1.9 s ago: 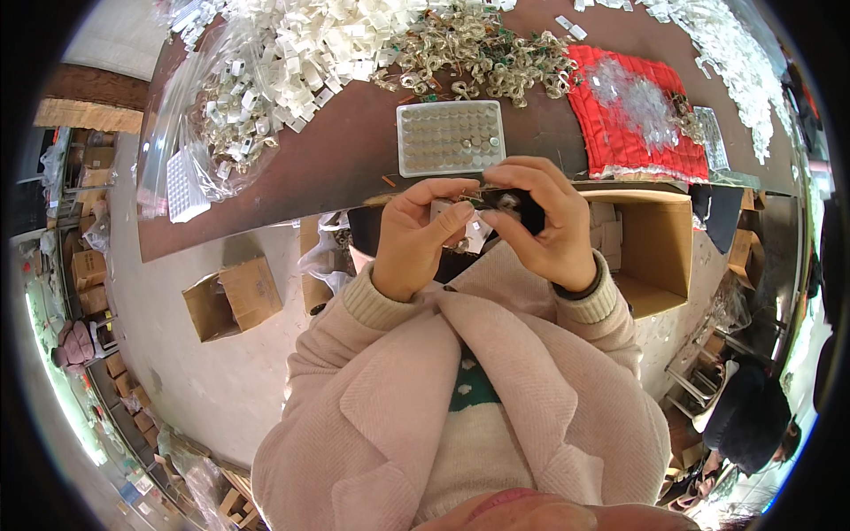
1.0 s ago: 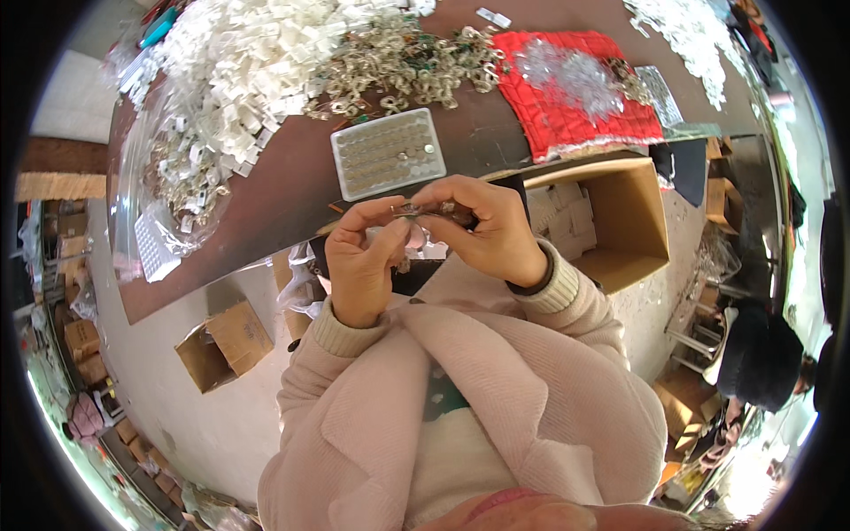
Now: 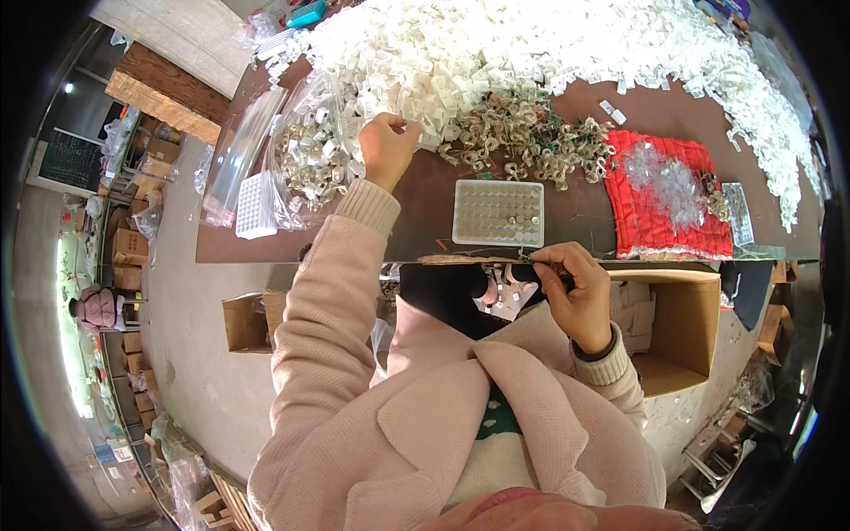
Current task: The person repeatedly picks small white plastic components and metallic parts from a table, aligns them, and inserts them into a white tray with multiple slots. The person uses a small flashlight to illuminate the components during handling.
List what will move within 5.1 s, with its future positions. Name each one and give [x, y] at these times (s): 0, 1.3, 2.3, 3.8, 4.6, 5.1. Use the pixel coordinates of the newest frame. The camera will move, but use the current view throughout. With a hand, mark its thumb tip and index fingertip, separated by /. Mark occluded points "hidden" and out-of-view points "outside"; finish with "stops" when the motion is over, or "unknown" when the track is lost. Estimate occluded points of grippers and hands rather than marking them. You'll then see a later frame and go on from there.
coiled LED wire with small circuit board: [542, 263] [497, 265] [474, 287] [471, 283] [481, 286] [469, 285]
left hand: [419, 122]/[401, 126] [476, 272]/[463, 255] [462, 269]/[450, 256] [454, 261]/[456, 252] [464, 266]/[470, 256] [462, 263]/[464, 255]
right hand: [544, 265]/[541, 257] [504, 273]/[504, 259] [488, 273]/[499, 260] [506, 242]/[502, 229] [492, 268]/[482, 254] [484, 281]/[468, 252]

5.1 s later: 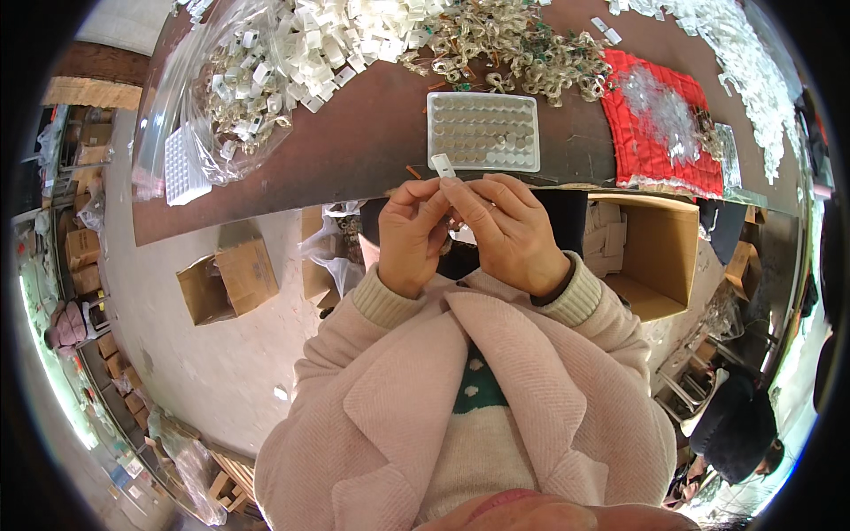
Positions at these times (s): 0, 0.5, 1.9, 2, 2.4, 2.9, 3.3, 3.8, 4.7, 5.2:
coiled LED wire with small circuit board: [452, 220] [455, 216] [464, 247] [462, 248] [456, 241] [461, 247] [476, 249] [491, 256] [488, 246] [480, 242]
white plastic battery case: [444, 169] [443, 174] [471, 207] [464, 207] [460, 201] [469, 202] [479, 207] [491, 209] [488, 212] [483, 213]
left hand: [441, 194]/[442, 184] [430, 187]/[435, 182] [446, 212]/[462, 198] [438, 206]/[461, 192] [438, 194]/[458, 185] [445, 193]/[467, 190] [462, 191]/[480, 201] [477, 207]/[490, 191] [470, 210]/[474, 195] [464, 209]/[468, 196]
right hand: [472, 215]/[453, 183] [490, 163]/[481, 150] [479, 198]/[476, 178] [477, 218]/[478, 200] [480, 220]/[472, 209] [497, 235]/[495, 201] [629, 131]/[634, 115] [607, 144]/[611, 138] [506, 206]/[508, 202] [503, 207]/[500, 199]

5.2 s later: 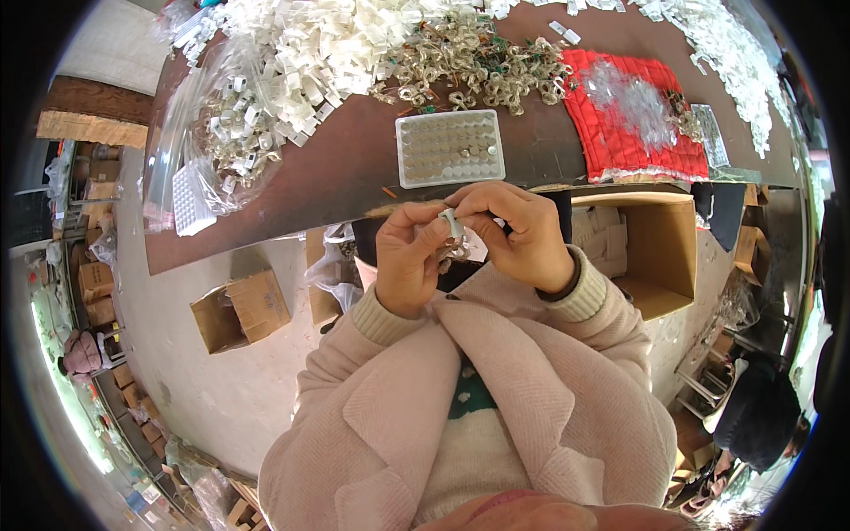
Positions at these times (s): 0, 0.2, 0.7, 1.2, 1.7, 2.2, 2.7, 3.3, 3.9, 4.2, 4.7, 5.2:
coiled LED wire with small circuit board: [452, 250] [446, 252] [427, 254] [424, 241] [419, 235] [395, 212] hidden hidden hidden hidden hidden hidden
white plastic battery case: [450, 222] [438, 214] [418, 222] [414, 223] [391, 208] [369, 195] hidden hidden hidden hidden hidden hidden
coiled LED wire with small circuit board: hidden hidden hidden [477, 67] [429, 196] [440, 190] [488, 183] [439, 140] [428, 197] [427, 207] [422, 213] [425, 203]
white plastic battery case: hidden hidden hidden hidden hidden hidden hidden [402, 158] [407, 173] [394, 182] [391, 186] [394, 174]
left hand: [433, 220]/[437, 208] [416, 208]/[432, 198] [402, 210]/[417, 200] [406, 202]/[414, 197] [413, 199]/[419, 194] [399, 180]/[398, 175] [352, 86]/[359, 74] [399, 165]/[400, 156] [419, 194]/[417, 180] [407, 202]/[403, 179] [408, 210]/[390, 190] [408, 199]/[386, 187]
right hand: [468, 215]/[463, 207] [474, 153]/[466, 142] [441, 103]/[438, 102] [476, 68]/[477, 55] [449, 207]/[439, 185] [457, 194]/[454, 177] [487, 184]/[486, 175] [453, 144]/[449, 128] [443, 184]/[442, 168] [448, 195]/[441, 177] [436, 220]/[421, 191] [432, 208]/[429, 182]

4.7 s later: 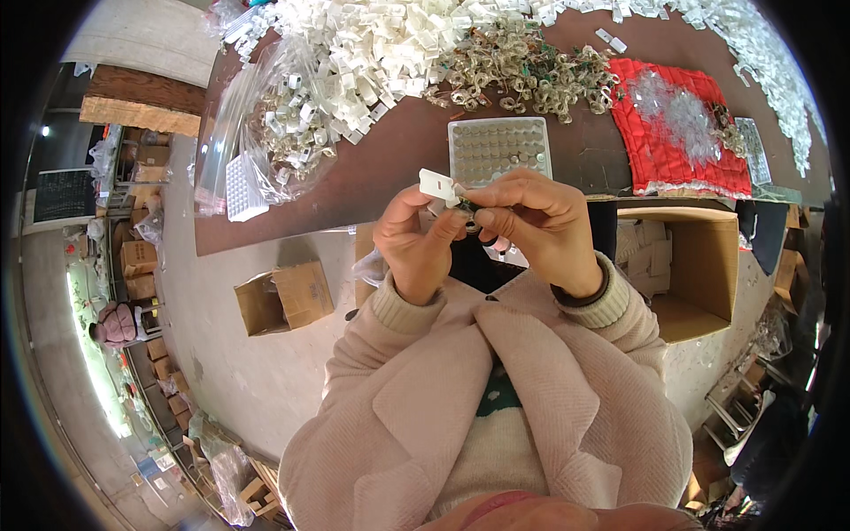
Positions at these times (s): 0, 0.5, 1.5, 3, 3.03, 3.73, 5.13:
coiled LED wire with small circuit board: [470, 215] [473, 206] [480, 215] [484, 209] [484, 207] [475, 241] [490, 236]
white plastic battery case: [441, 187] [445, 176] [444, 178] [426, 185] [426, 185] [456, 200] [473, 188]
left hand: [456, 211]/[440, 191] [457, 201]/[437, 188] [436, 194]/[440, 192] [431, 208]/[415, 196] [430, 209]/[416, 198] [443, 214]/[446, 209] [463, 212]/[466, 198]
right hand: [483, 222]/[470, 194] [480, 210]/[478, 186] [467, 211]/[482, 197] [466, 209]/[476, 177] [466, 208]/[477, 177] [520, 204]/[511, 184] [504, 213]/[480, 193]

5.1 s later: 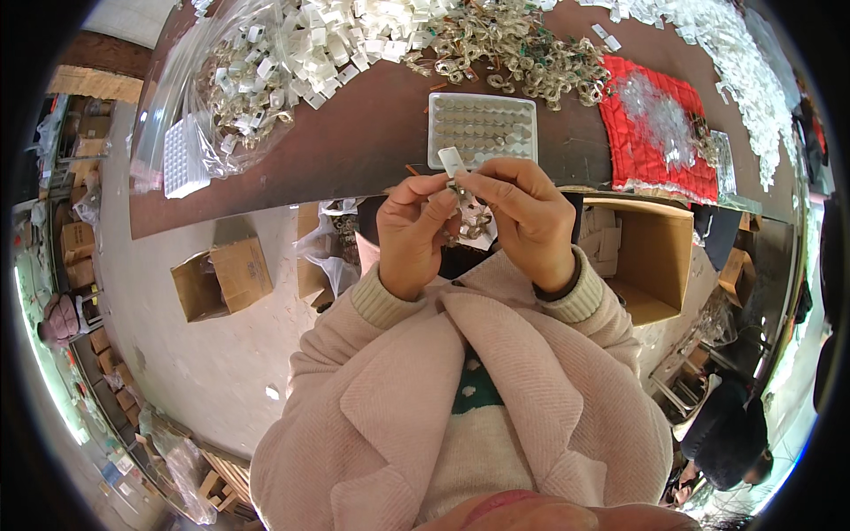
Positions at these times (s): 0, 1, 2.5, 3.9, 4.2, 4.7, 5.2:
coiled LED wire with small circuit board: [470, 222] [454, 218] [449, 217] [454, 226] [455, 226] [456, 226] [442, 232]
white plastic battery case: [454, 169] [436, 169] [438, 164] [444, 171] [445, 171] [443, 170] [434, 162]
left hand: [442, 194]/[444, 179] [423, 188]/[427, 179] [428, 183]/[429, 173] [431, 194]/[433, 183] [431, 189]/[435, 184] stops
right hand: [488, 198]/[469, 175] [469, 170]/[463, 158] [458, 192]/[452, 174] [466, 196]/[468, 180] [470, 199]/[459, 182] [466, 185]/[457, 172] [456, 206]/[433, 168]

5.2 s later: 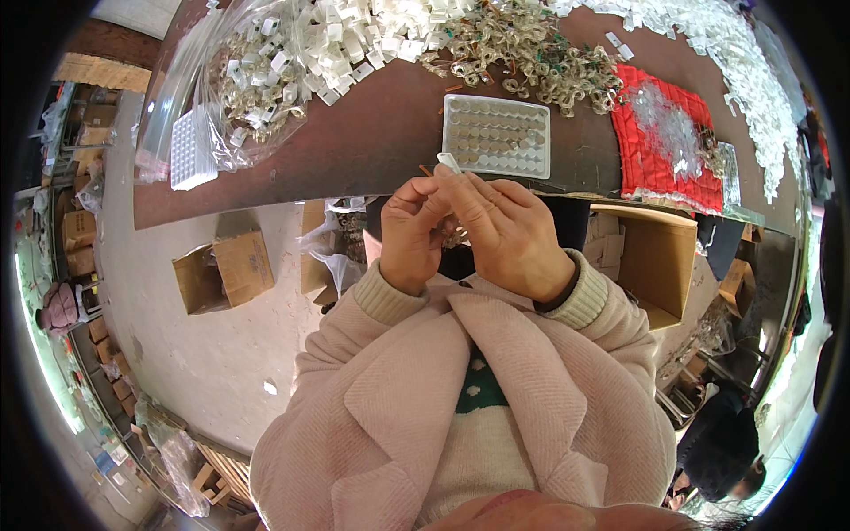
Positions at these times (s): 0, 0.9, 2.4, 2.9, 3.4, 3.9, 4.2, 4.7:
coiled LED wire with small circuit board: [453, 234] [451, 247] [470, 246] [493, 260] [493, 255] [434, 213] hidden hidden
white plastic battery case: [449, 163] [453, 194] [477, 204] [499, 212] [494, 211] [432, 172] [238, 62] hidden
left hand: [441, 187]/[447, 182] [431, 186]/[447, 173] [460, 196]/[468, 190] [482, 209]/[490, 191] [477, 209]/[484, 196] [408, 166]/[409, 157] [260, 55]/[233, 43] [260, 60]/[256, 38]
right hand: [469, 209]/[449, 170] [466, 213]/[462, 197] [632, 156]/[635, 145] [609, 168]/[608, 162] [513, 209]/[514, 202] [518, 212]/[515, 199] [524, 205]/[519, 192] [519, 204]/[515, 193]

